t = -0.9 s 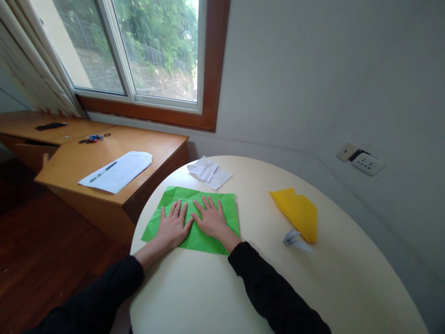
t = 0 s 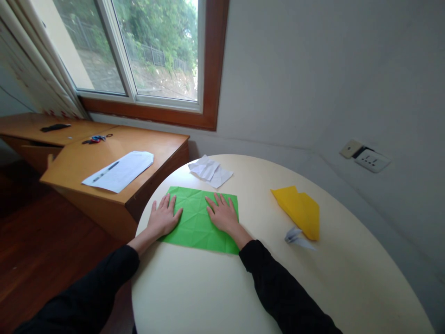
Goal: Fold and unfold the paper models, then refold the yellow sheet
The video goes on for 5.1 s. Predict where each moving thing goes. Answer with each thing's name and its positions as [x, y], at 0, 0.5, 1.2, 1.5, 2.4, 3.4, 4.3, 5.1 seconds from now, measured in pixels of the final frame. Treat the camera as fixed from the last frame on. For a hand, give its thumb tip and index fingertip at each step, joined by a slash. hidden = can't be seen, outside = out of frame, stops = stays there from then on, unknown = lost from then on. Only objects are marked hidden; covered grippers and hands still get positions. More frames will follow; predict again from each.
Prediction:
left hand: [181, 208]/[174, 196] [172, 201]/[164, 191] [192, 218]/[196, 209] [191, 223]/[196, 214] [189, 224]/[195, 215] [192, 222]/[198, 212] [188, 227]/[196, 215] [190, 230]/[194, 215]

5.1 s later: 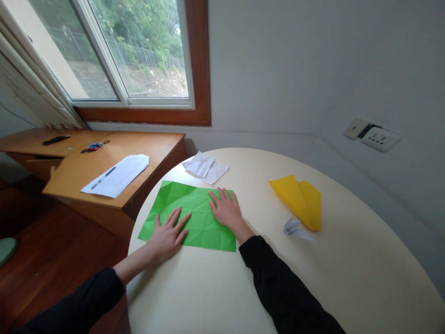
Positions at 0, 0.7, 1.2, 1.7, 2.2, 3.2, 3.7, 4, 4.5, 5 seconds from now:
yellow paper sheet (paper airplane): [300, 199] [300, 199] [300, 199] [300, 199] [300, 199] [298, 197] [296, 195] [299, 191] [292, 187] [290, 184]
left hand: [186, 229]/[190, 214] [186, 229]/[178, 208] [186, 230]/[177, 208] [185, 227]/[176, 206] [182, 223]/[177, 205] [208, 221]/[208, 211] [220, 218]/[224, 213] [219, 217]/[224, 214] stops

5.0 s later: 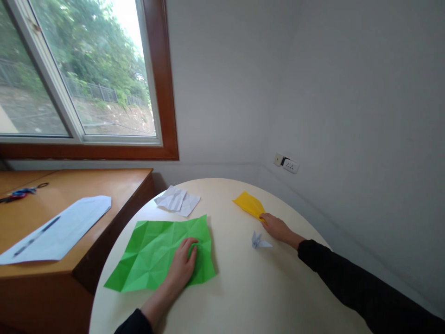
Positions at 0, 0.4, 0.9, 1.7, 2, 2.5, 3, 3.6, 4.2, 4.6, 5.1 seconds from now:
yellow paper sheet (paper airplane): [250, 205] [248, 204] [240, 181] [199, 195] [188, 221] [193, 222] [196, 222] [196, 226] [195, 229] [198, 231] [199, 229]
left hand: [196, 246]/[200, 243] [195, 247]/[200, 243] [195, 246]/[199, 242] [203, 239]/[205, 232] [193, 232]/[194, 225] [186, 236]/[188, 232] [183, 236]/[183, 232] [194, 247]/[194, 236] [205, 258]/[206, 245] [205, 262]/[206, 249] [202, 258]/[203, 244]
right hand: [264, 222]/[260, 218] [266, 219]/[260, 217] [253, 185]/[250, 183] [221, 201]/[220, 202] [209, 232]/[209, 232] [213, 236]/[212, 234] [216, 234]/[213, 237] [217, 233]/[214, 234] [219, 233]/[215, 234] [221, 232]/[218, 231] [223, 230]/[218, 227]

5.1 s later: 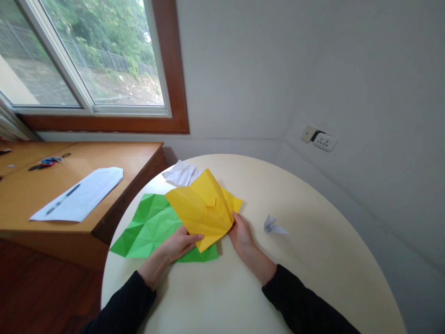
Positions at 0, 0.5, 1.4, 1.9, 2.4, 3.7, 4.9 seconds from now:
yellow paper sheet (paper airplane): [204, 209] [205, 205] [198, 203] [193, 203] [196, 208] [203, 212] [203, 223]
left hand: [206, 238]/[209, 223] [199, 229]/[202, 217] [194, 220]/[193, 209] [196, 221]/[197, 212] [199, 229]/[200, 218] [200, 236]/[207, 220] [207, 230]/[214, 222]
right hand: [231, 211]/[227, 206] [232, 210]/[229, 208] [233, 208]/[235, 221] [227, 217]/[230, 231] [218, 224]/[216, 226] [218, 216]/[216, 225] [218, 216]/[219, 213]

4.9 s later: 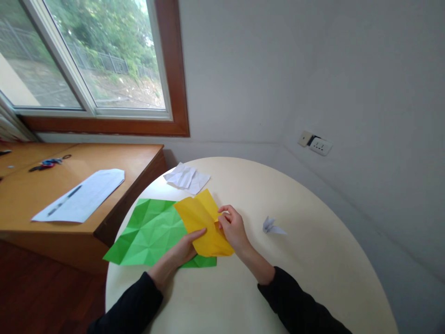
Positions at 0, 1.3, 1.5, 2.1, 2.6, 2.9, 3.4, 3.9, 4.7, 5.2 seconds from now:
yellow paper sheet (paper airplane): [204, 224] [151, 202] [146, 218] [162, 224] [159, 226] [157, 229] [160, 235] stops
left hand: [209, 230]/[215, 222] [136, 215]/[136, 205] [128, 228]/[131, 220] [141, 240]/[140, 244] [124, 228]/[107, 209] [173, 221]/[179, 211] [184, 233]/[184, 218] unknown
right hand: [219, 217]/[220, 214] [214, 214]/[214, 211] [202, 219]/[196, 215] [213, 224]/[207, 220] [211, 226]/[206, 225] [211, 228]/[205, 227] [210, 229]/[203, 229] [208, 231]/[203, 233] [204, 235]/[202, 222] [206, 227]/[207, 222]

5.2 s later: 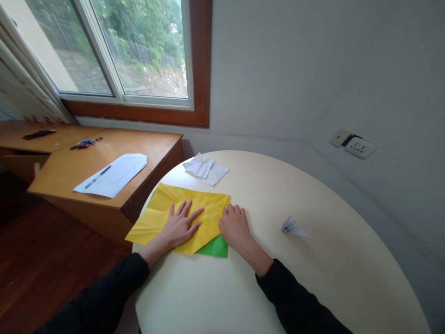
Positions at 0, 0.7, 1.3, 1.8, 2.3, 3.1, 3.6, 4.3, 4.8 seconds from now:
green creased paper sheet: [214, 247] [214, 247] [214, 247] [214, 247] [214, 247] [214, 247] [214, 247] [142, 253] [198, 256]
yellow paper sheet (paper airplane): [179, 217] [178, 218] [179, 217] [183, 220] [183, 221] [185, 221] [184, 222] [182, 222] [161, 200]
left hand: [200, 222]/[203, 208] [196, 219]/[202, 209] [199, 225]/[202, 209] [203, 239]/[204, 211] [193, 220]/[194, 206] [169, 209]/[167, 198] [163, 208]/[151, 198] [163, 206]/[160, 205] [145, 181]/[143, 177]
right hand: [222, 218]/[223, 213] [218, 209]/[219, 197] [219, 225]/[219, 196] [221, 241]/[215, 200] [224, 245]/[213, 200] [221, 244]/[213, 200] [220, 243]/[213, 201] stops

